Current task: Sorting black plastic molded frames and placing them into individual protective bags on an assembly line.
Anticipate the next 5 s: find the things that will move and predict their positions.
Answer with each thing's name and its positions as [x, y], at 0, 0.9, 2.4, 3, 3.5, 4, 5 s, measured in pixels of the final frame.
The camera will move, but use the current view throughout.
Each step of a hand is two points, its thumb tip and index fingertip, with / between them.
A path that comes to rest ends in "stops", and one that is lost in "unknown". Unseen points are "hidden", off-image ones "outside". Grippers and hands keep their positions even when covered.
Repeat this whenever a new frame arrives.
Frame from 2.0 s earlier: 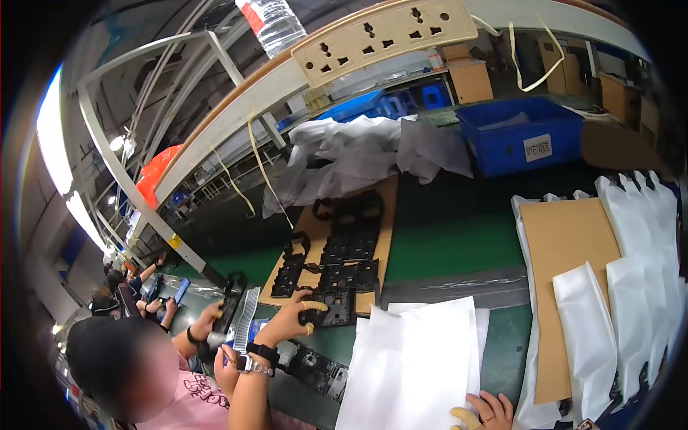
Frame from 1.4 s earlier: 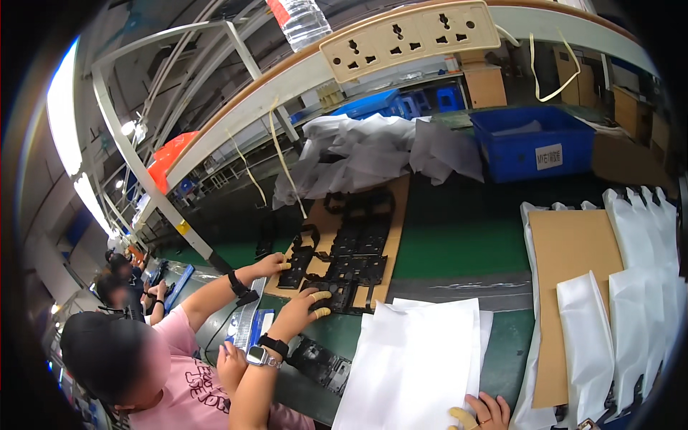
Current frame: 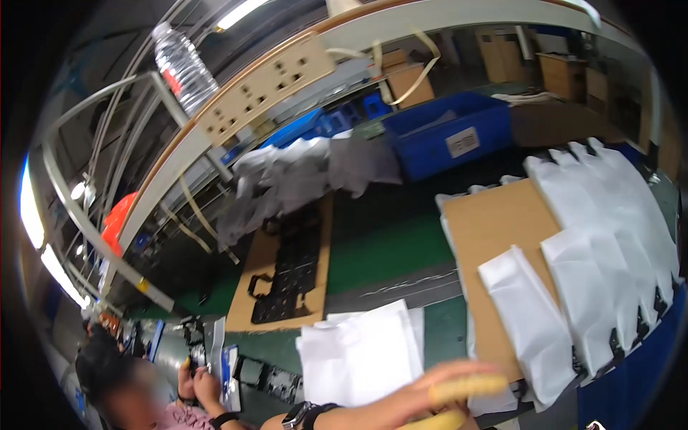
black plastic molded frame: hidden [516, 322] [328, 353] [320, 351] [329, 357] [267, 363] [282, 386]
white foam protective bag: [528, 320] [516, 326] [368, 383] [362, 390] [373, 390] [356, 343] [356, 343]
left hand: [462, 410]/[490, 366] [472, 349]/[487, 300] [328, 386]/[317, 368] [298, 370]/[312, 367] [340, 397]/[314, 368] [299, 372]/[254, 356] [239, 393]/[288, 346]
right hand: [411, 426]/[412, 400] [411, 424]/[408, 406] [421, 424]/[422, 396] [427, 425]/[416, 406] [420, 428]/[417, 402] [416, 425]/[420, 388] [420, 420]/[421, 384]

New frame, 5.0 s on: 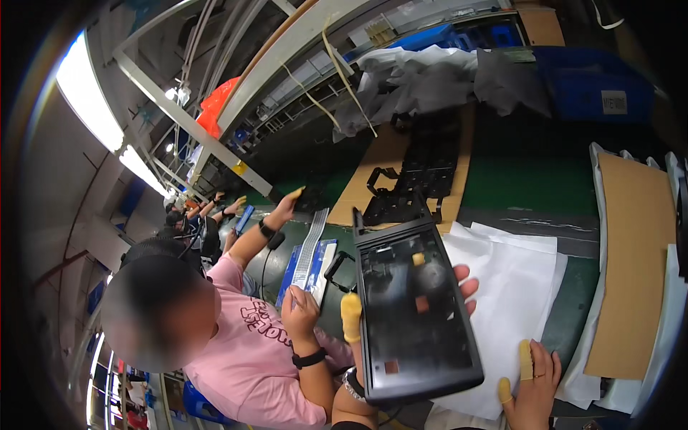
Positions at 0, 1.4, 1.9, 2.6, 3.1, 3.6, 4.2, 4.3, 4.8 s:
black plastic molded frame: [415, 309] [441, 222] [408, 215] stops
black plastic molded frame: hidden hidden hidden hidden [647, 311] [630, 305] [627, 272] [628, 268] [615, 264]
white foam protective bag: hidden hidden hidden hidden [651, 297] [643, 282] [640, 291] [639, 286] [616, 280]
left hand: [360, 311]/[439, 256] [433, 256]/[426, 231] [386, 235]/[393, 218] [626, 338]/[649, 316] [641, 326]/[627, 295] [634, 295]/[643, 265] [614, 275]/[646, 273] [618, 272]/[639, 276] [579, 213]/[579, 198]
right hand: [505, 381]/[527, 342] [505, 382]/[527, 345] [499, 382]/[520, 344] [486, 383]/[509, 350] [487, 383]/[509, 349] stops

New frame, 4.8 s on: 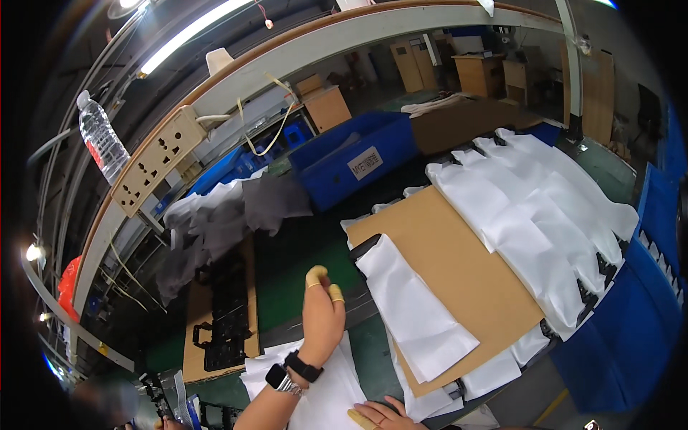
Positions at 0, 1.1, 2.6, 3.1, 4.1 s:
black plastic molded frame: [402, 299] [304, 403] [306, 401] [279, 402] [272, 395]
white foam protective bag: [413, 307] [271, 404] [244, 409] stops
left hand: [339, 290]/[334, 278] [333, 424]/[275, 388] outside [253, 420]/[270, 403] [262, 425]/[263, 399]
right hand: outside/[355, 413] outside/[356, 413] outside/[370, 422] outside/[372, 418] outside/[366, 414]

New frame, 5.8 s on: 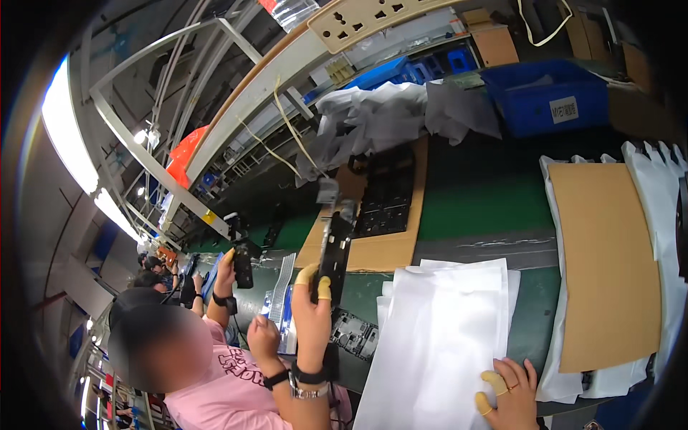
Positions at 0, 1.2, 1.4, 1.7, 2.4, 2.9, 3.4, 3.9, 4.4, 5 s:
black plastic molded frame: [335, 245] [366, 252] stops
black plastic molded frame: hidden hidden hidden hidden hidden hidden [598, 213] [450, 347] [443, 362] [462, 358]
white foam protective bag: [645, 196] [645, 196] [645, 196] [645, 196] [647, 193] [648, 191] [593, 213] [422, 338] [411, 337] [417, 346]
left hand: [325, 282]/[317, 266] [521, 264]/[541, 234] [592, 284]/[610, 257] [652, 249]/[645, 246] [648, 240]/[645, 231] [658, 245]/[649, 219] [590, 252]/[566, 208] [431, 388]/[419, 368] [388, 379]/[379, 369] [431, 400]/[428, 376]
right hand: [483, 397]/[489, 375] [478, 396]/[473, 374] [463, 398]/[463, 373] [459, 398]/[462, 372] [459, 398]/[464, 378] [462, 397]/[466, 379] [460, 398]/[463, 374] [472, 400]/[473, 378] [476, 400]/[476, 376] [480, 398]/[473, 376]

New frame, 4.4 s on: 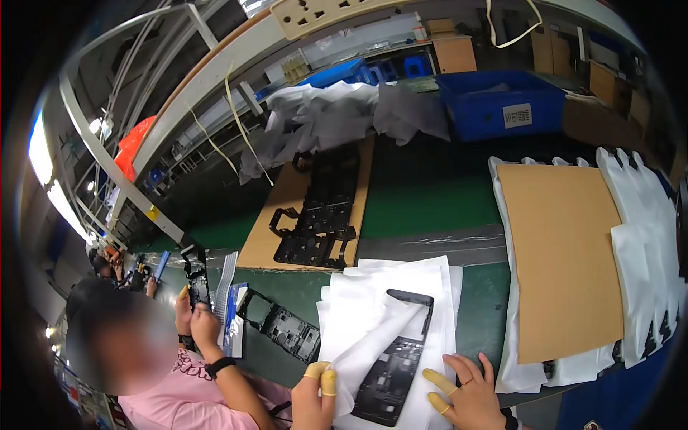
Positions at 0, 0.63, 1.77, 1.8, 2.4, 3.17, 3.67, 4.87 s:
black plastic molded frame: [396, 360] [415, 356] [414, 352] [415, 352] [380, 356] [365, 352] [354, 364] [388, 357]
white foam protective bag: [360, 335] [367, 344] [384, 336] stops
left hand: [341, 380]/[330, 370] [388, 398]/[382, 375] [425, 413]/[389, 359] [425, 415]/[389, 359] [328, 413]/[382, 376] [313, 382]/[388, 348] [318, 376]/[372, 340] [413, 405]/[401, 387]

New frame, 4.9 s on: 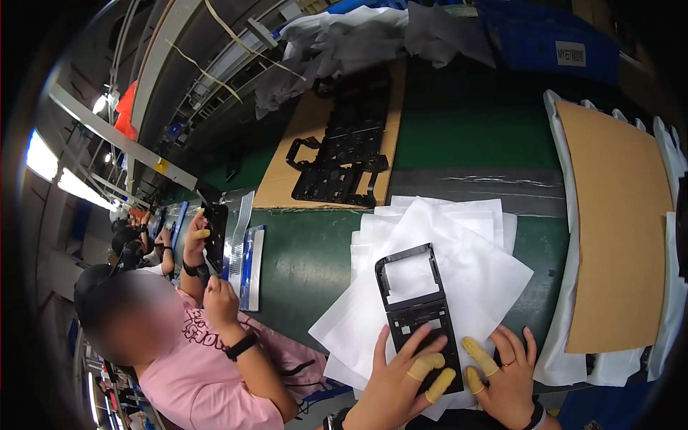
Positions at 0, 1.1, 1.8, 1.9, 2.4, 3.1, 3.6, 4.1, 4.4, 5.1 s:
black plastic molded frame: [419, 320] [434, 321] [403, 323] [408, 308] [401, 297] [257, 154] [287, 153] [299, 164] hidden hidden
black frame in white foam bag: hidden hidden hidden hidden hidden hidden hidden hidden [671, 284] [630, 250]
left hand: [441, 380]/[431, 360] [420, 375]/[370, 334] [379, 346]/[348, 311] [367, 310]/[353, 275] [370, 294]/[357, 259] [274, 193]/[265, 173] [269, 164]/[260, 164] [613, 237]/[623, 208] [646, 298]/[658, 280] [595, 275]/[606, 191]
right hand: [475, 369]/[471, 342] [472, 374]/[471, 347] [477, 371]/[477, 344] [476, 372]/[480, 343] [475, 368]/[475, 342] [474, 367]/[473, 339] [464, 368]/[465, 341] [452, 372]/[459, 340] [444, 365]/[447, 337] [457, 367]/[462, 340]

